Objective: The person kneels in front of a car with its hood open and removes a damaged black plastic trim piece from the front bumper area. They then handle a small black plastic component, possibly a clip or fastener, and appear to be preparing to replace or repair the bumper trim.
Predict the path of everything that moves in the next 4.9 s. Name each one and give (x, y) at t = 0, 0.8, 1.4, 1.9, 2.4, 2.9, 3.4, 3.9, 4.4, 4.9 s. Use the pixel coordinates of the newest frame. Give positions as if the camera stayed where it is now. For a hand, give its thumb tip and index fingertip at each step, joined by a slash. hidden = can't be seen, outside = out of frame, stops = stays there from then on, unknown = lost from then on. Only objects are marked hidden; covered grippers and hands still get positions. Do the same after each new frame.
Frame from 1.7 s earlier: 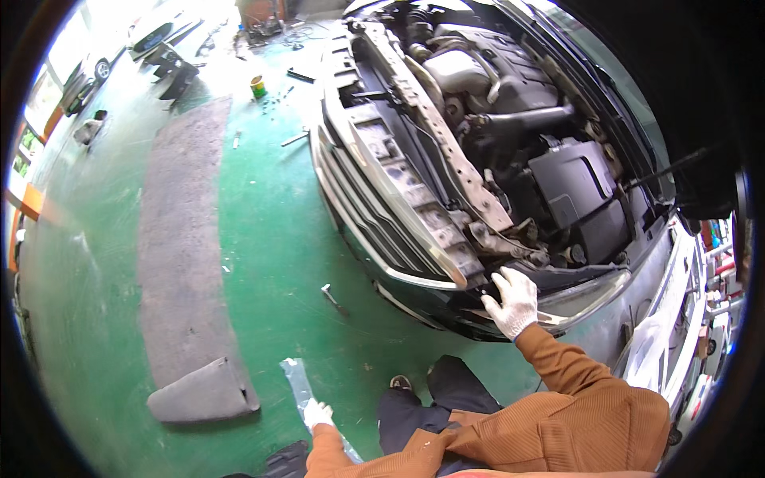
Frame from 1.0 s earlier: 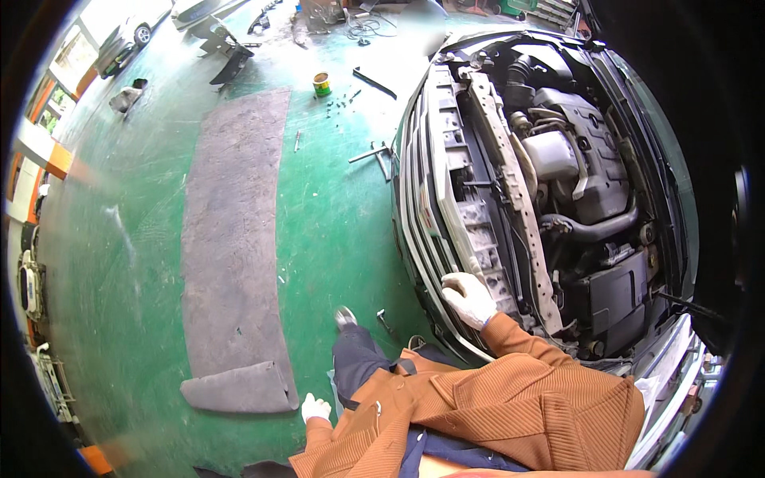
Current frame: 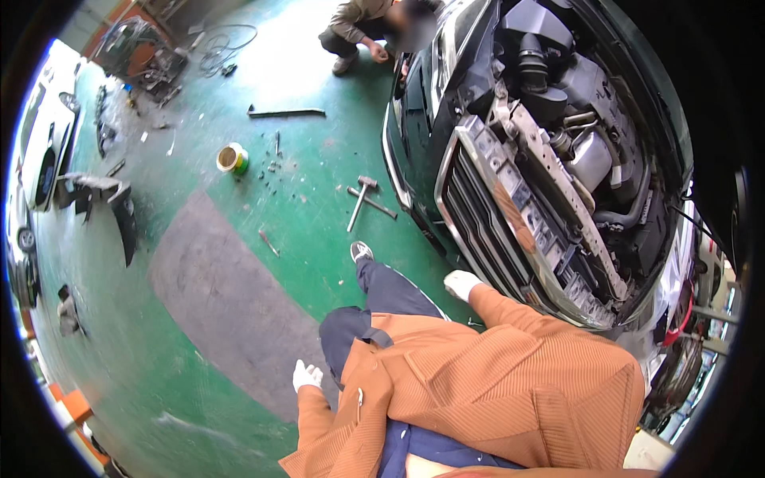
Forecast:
black front bumper with chrome grille: (476, 227) (476, 227) (476, 227) (386, 255) (412, 251) (398, 246) (399, 266) (390, 239) (388, 243) (386, 250)
left hand: (297, 360)/(304, 363) (223, 152)/(223, 162) (374, 81)/(378, 84) (395, 69)/(404, 69) (396, 60)/(404, 61) (394, 55)/(400, 59) (387, 92)/(387, 99) (398, 60)/(404, 65) (394, 73)/(401, 77) (388, 136)/(396, 137)
right hand: (451, 285)/(451, 291) (368, 270)/(362, 276) (390, 215)/(390, 217) (407, 223)/(405, 222) (409, 238)/(410, 233) (404, 227)/(408, 237) (403, 231)/(403, 240) (411, 199)/(414, 212) (427, 198)/(428, 213) (418, 209)/(420, 220)

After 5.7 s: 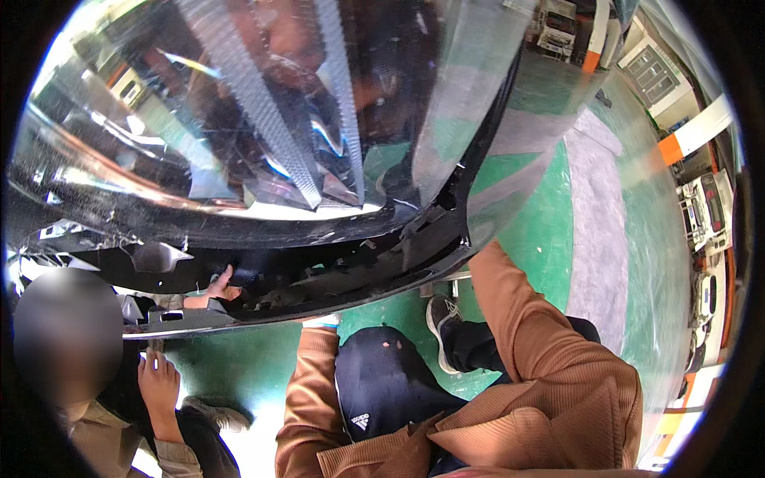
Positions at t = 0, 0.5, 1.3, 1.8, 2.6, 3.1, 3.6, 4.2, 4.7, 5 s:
black front bumper with chrome grille: (484, 209) (477, 196) (465, 197) (473, 195) (545, 99) (545, 99) (545, 99) (545, 99) (557, 88) (551, 80)
left hand: (330, 279)/(316, 266) (326, 272)/(310, 262) (303, 262)/(290, 256) (294, 248)/(283, 240) (294, 287)/(309, 292) (521, 293)/(514, 274) (242, 321)/(224, 307) (169, 264)/(72, 282) (343, 305)/(246, 292) (331, 274)/(228, 296)
right hand: (492, 188)/(473, 186) (508, 162)/(489, 156) (529, 175)/(511, 173) (516, 168)/(493, 165) (504, 184)/(492, 195) (526, 180)/(519, 184) (501, 151)/(483, 179) (479, 160)/(451, 176) (480, 160)/(471, 188) (474, 167)/(479, 188)

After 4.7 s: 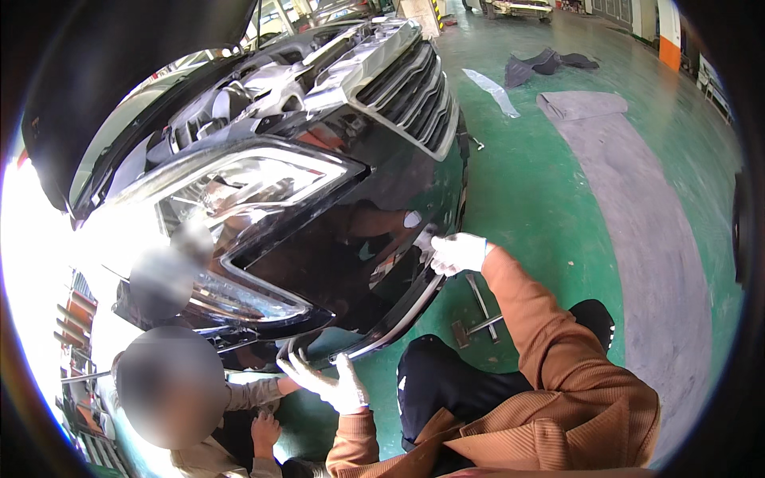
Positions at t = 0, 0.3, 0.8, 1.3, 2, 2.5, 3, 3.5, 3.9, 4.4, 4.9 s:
black front bumper with chrome grille: (394, 197) (403, 184) (391, 196) (421, 199) (385, 211) (393, 191) (409, 186) (407, 168) (398, 177) stops
left hand: (338, 357)/(288, 354) (333, 343)/(283, 359) (326, 358)/(333, 348) (319, 358)/(343, 342) (357, 341)/(364, 326) (357, 331)/(366, 326) (351, 334)/(363, 326) (281, 293)/(246, 265) (289, 290)/(259, 263) (306, 292)/(264, 284) (298, 281)/(270, 278)
right hand: (430, 241)/(434, 262) (430, 247)/(442, 259) (448, 224)/(442, 224) (389, 141)/(385, 125) (361, 87)/(347, 64) (376, 84)/(351, 53) (363, 91)/(354, 66) (321, 86)/(331, 78) (334, 72)/(337, 71) (334, 71)/(338, 72) (324, 80)/(328, 73)

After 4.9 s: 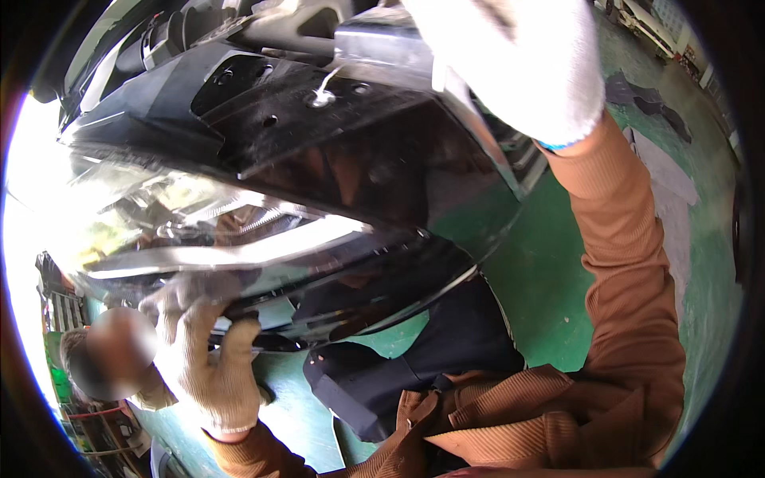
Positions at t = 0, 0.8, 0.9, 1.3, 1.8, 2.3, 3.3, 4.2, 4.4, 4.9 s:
black front bumper with chrome grille: (466, 209) (474, 221) (479, 216) (496, 219) (490, 203) (484, 191) (481, 194) (528, 29) (531, 40) (538, 32)
left hand: (258, 327)/(223, 310) (253, 312)/(220, 290) (255, 303)/(219, 281) (251, 301)/(221, 288) (252, 306)/(218, 290) (252, 308)/(218, 293) (259, 306)/(219, 293) (233, 302)/(201, 223) (484, 118)/(344, 7) (511, 151)/(381, 135)
right hand: (411, 0)/outside (316, 62)/(291, 55) (301, 51)/(281, 47) (290, 43)/(300, 37) outside outside outside outside (526, 6)/(502, 5) (514, 10)/(507, 14)

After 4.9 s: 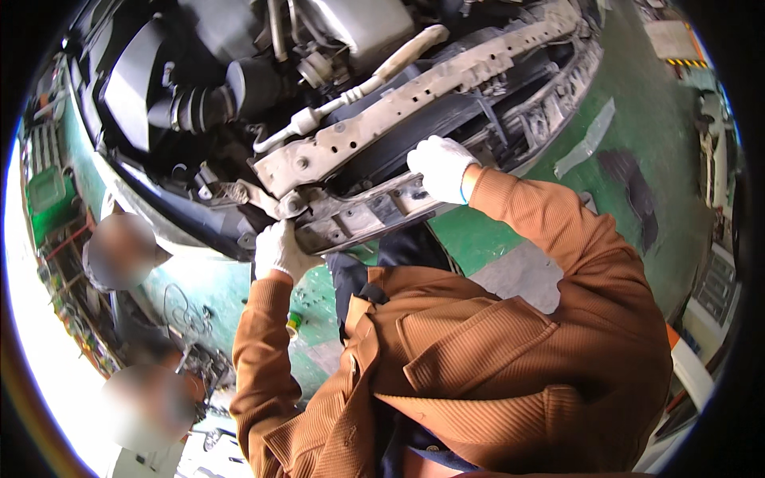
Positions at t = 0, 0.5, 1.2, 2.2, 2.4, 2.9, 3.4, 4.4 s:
black front bumper with chrome grille: (412, 201) (413, 205) (397, 206) (365, 234) (328, 257) (320, 255) (338, 230) (417, 205)
left hand: (321, 258)/(292, 230) (322, 261)/(296, 236) (332, 254)/(307, 228) (317, 219)/(314, 204) (322, 258)/(287, 245) (321, 252)/(329, 253) (277, 265)/(265, 257) (326, 261)/(297, 227)
right hand: (424, 173)/(421, 166) (428, 176)/(424, 171) (436, 172)/(430, 168) (268, 221)/(258, 217) (321, 226)/(306, 215) (307, 241)/(300, 214) (326, 215)/(321, 190) (426, 186)/(423, 174)

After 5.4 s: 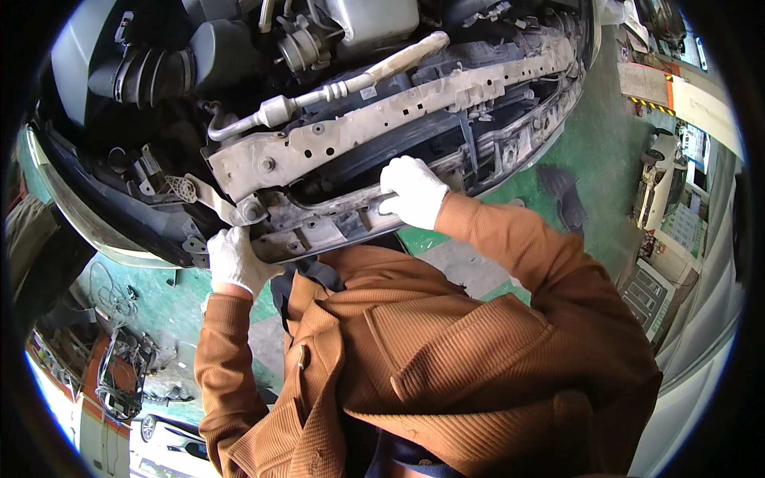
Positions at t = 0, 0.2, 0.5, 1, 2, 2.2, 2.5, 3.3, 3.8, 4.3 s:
black front bumper with chrome grille: (371, 217) (372, 220) (369, 222) (353, 222) (278, 255) (257, 258) (253, 257) (233, 263) stops
left hand: (275, 267)/(249, 227) (279, 271)/(253, 229) (280, 273)/(253, 239) (292, 262)/(262, 235) (199, 249)/(183, 242) (195, 222)/(188, 214) (200, 220)/(194, 212) (187, 228)/(173, 221) (180, 227)/(171, 215) (183, 237)/(169, 232)
right hand: (382, 207)/(389, 190) (386, 209)/(394, 196) (386, 212)/(395, 196) (382, 210)/(383, 195) (292, 253)/(266, 218) (289, 256)/(260, 221) (280, 260)/(251, 228) (268, 264)/(246, 237) (256, 259)/(236, 243) (264, 260)/(245, 246)

